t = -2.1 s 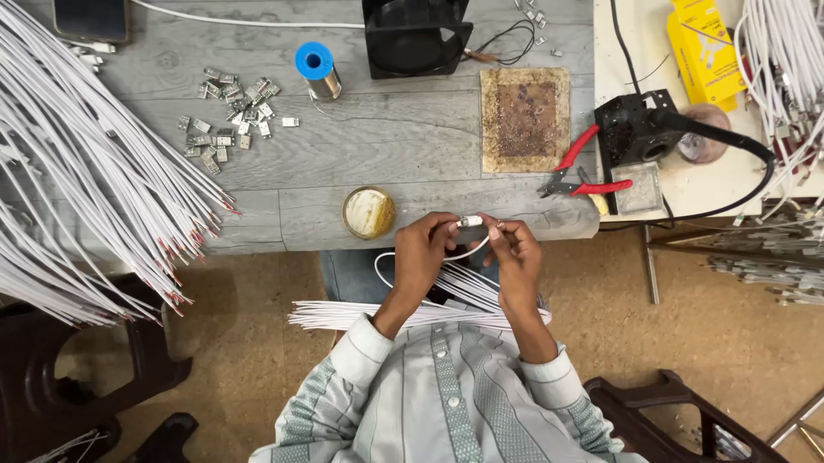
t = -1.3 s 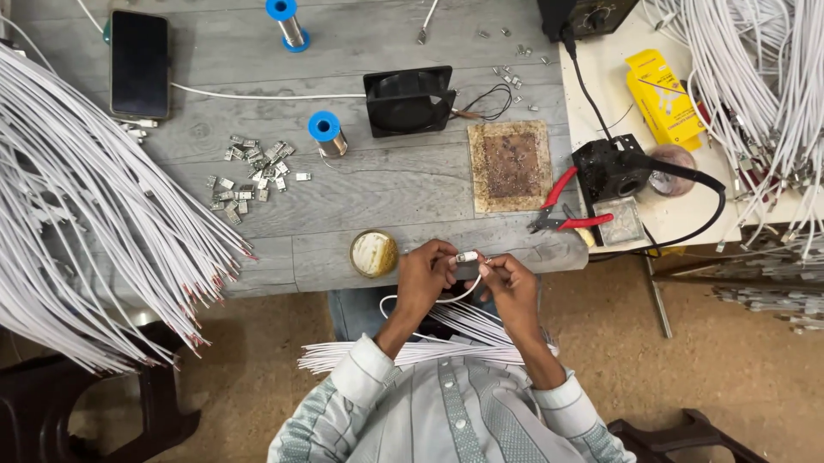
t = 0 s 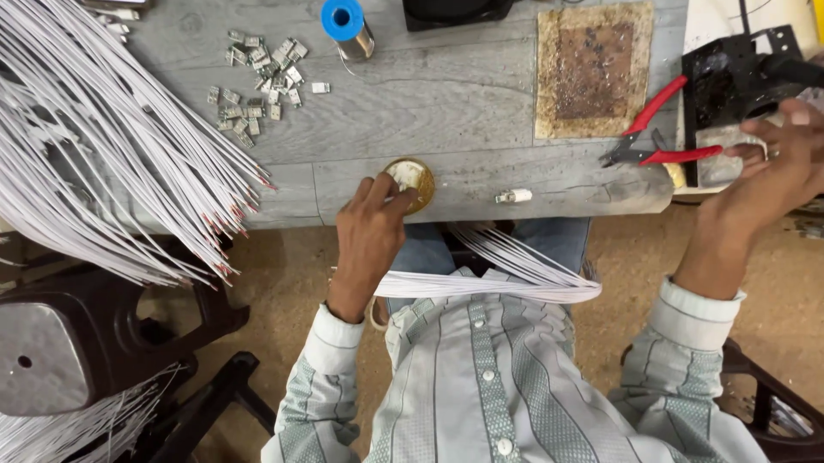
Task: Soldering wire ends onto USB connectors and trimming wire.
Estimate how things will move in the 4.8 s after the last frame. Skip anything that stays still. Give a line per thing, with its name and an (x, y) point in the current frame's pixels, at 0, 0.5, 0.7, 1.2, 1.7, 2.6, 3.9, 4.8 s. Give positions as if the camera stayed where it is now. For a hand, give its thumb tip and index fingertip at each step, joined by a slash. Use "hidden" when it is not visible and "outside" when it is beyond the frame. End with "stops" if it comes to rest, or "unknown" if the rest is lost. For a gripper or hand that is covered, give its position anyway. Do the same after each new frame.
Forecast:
single white cable: (402, 192) (404, 191) (404, 192) (420, 202) (431, 231) (396, 231) stops
black soldering iron: (798, 72) (786, 64) (786, 64) (750, 198) (581, 187) (565, 234) (535, 272) (532, 275)
left hand: (401, 206)/(417, 196) (408, 209)/(414, 197) (406, 211)/(413, 198) (413, 213)/(420, 203) (451, 222)/(444, 214) (482, 208)/(485, 195) stops
right hand: (786, 129)/(797, 123) (790, 99)/(779, 95) (788, 83)/(773, 91) (781, 184)/(778, 165) (564, 170)/(579, 154) (547, 221)/(572, 210) (517, 253)/(531, 243) (515, 255)/(528, 246)

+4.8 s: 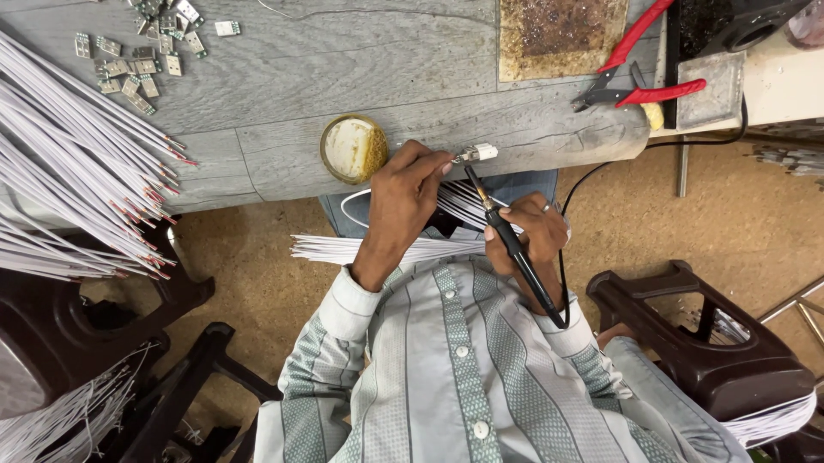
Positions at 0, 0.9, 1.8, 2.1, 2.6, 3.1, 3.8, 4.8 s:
black soldering iron: (512, 244) (509, 245) (509, 247) (509, 246) (511, 246) (517, 244) (563, 127) (526, 242)
right hand: (492, 221)/(506, 211) (491, 224)/(502, 210) (489, 223)/(504, 212) (489, 225)/(502, 211) (490, 225)/(503, 212) (497, 224)/(512, 209) (542, 106)/(561, 92) (501, 217)/(525, 207)

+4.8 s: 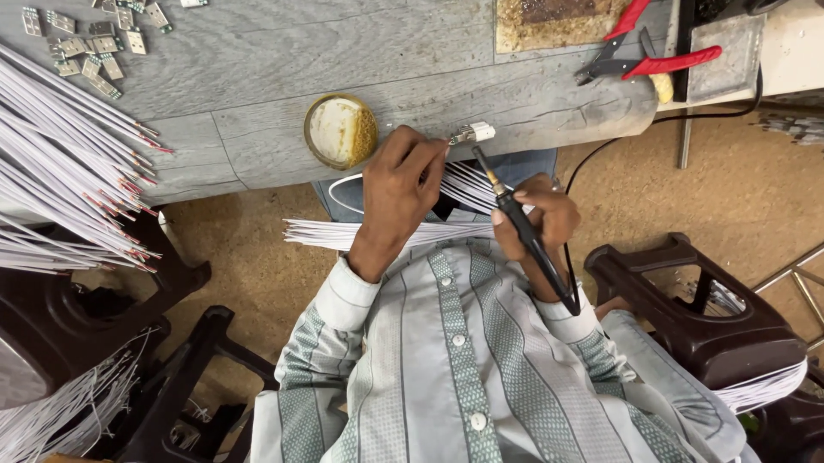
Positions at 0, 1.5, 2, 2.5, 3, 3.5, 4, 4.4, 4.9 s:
single white cable: (337, 183) (337, 188) (339, 183) (366, 181) (333, 254) (255, 334) outside (346, 235) (327, 231)
black soldering iron: (525, 229) (524, 224) (530, 214) (633, 182) hidden hidden hidden hidden hidden
red-handled wire cutters: (631, 51) (631, 51) (631, 51) (631, 51) (631, 51) (631, 51) (631, 51) (631, 51) (568, 127)
left hand: (444, 149)/(444, 145) (446, 149)/(444, 143) (447, 161)/(451, 141) (447, 203)/(472, 177) (375, 243)/(376, 244) (243, 349)/(245, 328) outside (437, 239)/(444, 228) (444, 216)/(443, 207)
right hand: (499, 204)/(523, 193) (499, 203)/(529, 193) (508, 196)/(542, 184) (620, 174)/(625, 148) outside (471, 227)/(466, 206) (391, 296)/(387, 277) (541, 231)/(535, 223) (658, 168)/(656, 166)

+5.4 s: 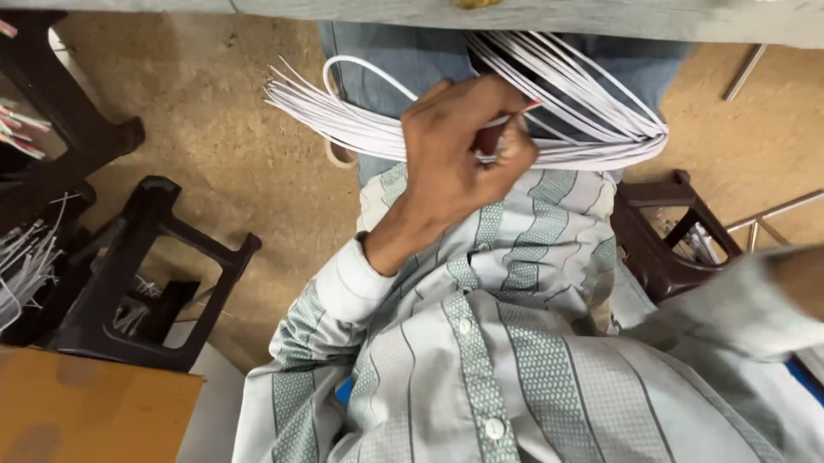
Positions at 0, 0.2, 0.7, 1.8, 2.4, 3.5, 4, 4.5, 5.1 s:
single white cable: (380, 73) (385, 62) (396, 65) (440, 115) (425, 114) hidden (326, 189) (384, 128) (452, 84)
red-handled wire cutters: (700, 115) (651, 151) (649, 181) (576, 157) (591, 156) hidden hidden (548, 105) (633, 127)
left hand: (519, 122)/(515, 112) (506, 117)/(501, 114) (531, 130)/(533, 122) (588, 144)/(585, 123) (567, 136)/(568, 125) unknown

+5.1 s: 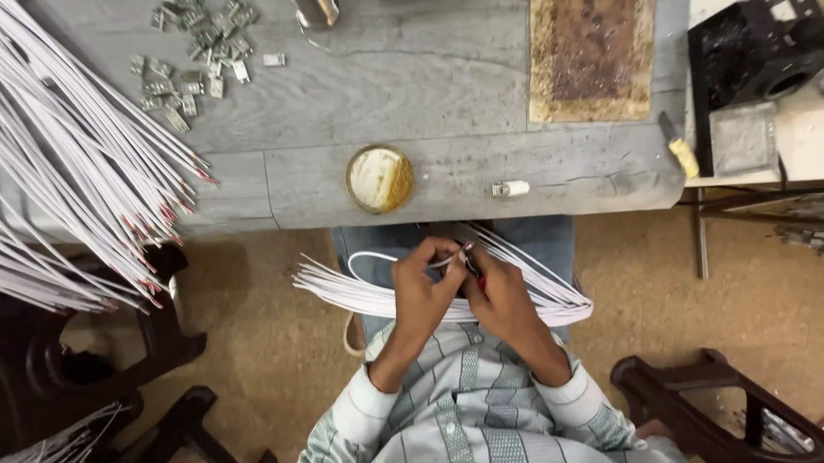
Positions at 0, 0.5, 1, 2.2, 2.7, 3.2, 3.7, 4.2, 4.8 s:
single white cable: (379, 255) (378, 252) (377, 253) (430, 234) (410, 242) (399, 239) (484, 261) (489, 274) (479, 292)
red-handled wire cutters: (475, 268) (474, 257) (475, 260) (497, 259) (666, 122) (647, 142) stops
left hand: (459, 255)/(457, 249) (457, 249)/(458, 239) (456, 253)/(456, 246) (450, 272)/(467, 283) (452, 268)/(470, 265) (456, 268)/(439, 224) (474, 271)/(475, 269) (483, 290)/(480, 284) (469, 283)/(457, 247)
right hand: (470, 275)/(468, 260) (468, 263)/(467, 239) (463, 265)/(463, 254) (497, 237)/(484, 246) (675, 157)/(655, 141) (465, 273)/(455, 251) (499, 259)/(477, 259) (509, 261)/(490, 277) (484, 286)/(473, 284)

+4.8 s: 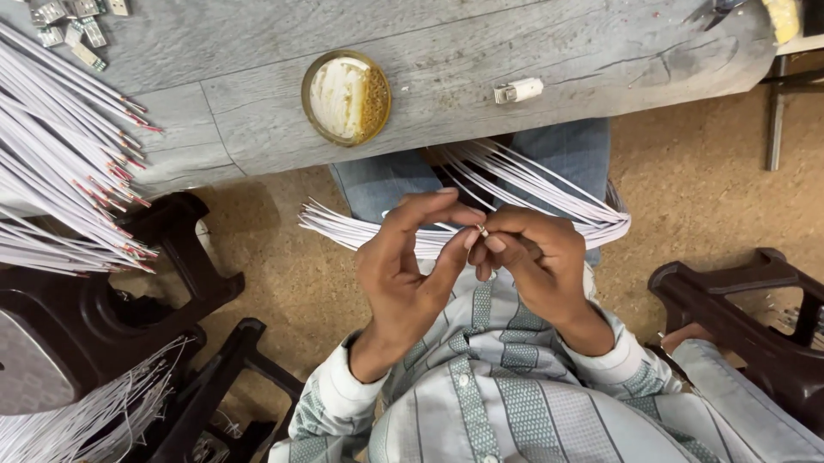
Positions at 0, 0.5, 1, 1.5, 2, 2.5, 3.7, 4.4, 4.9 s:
single white cable: (485, 244) (440, 195) (426, 195) (424, 192) (416, 194) (424, 191) (447, 189) (439, 191) (521, 212)
left hand: (471, 235)/(451, 192) (456, 233)/(443, 209) (470, 231)/(456, 221) (474, 240)/(457, 199) (471, 238)/(458, 203) (468, 230)/(456, 212) (468, 236)/(466, 220) (461, 228)/(445, 221) (490, 221)/(479, 213)
right hand: (492, 235)/(479, 232) (481, 236)/(473, 224) (496, 233)/(484, 232) (501, 236)/(495, 235) (498, 241)/(487, 237) (496, 232)/(489, 235) (491, 239)/(485, 237) (481, 238)/(476, 235) (570, 202)/(569, 194)

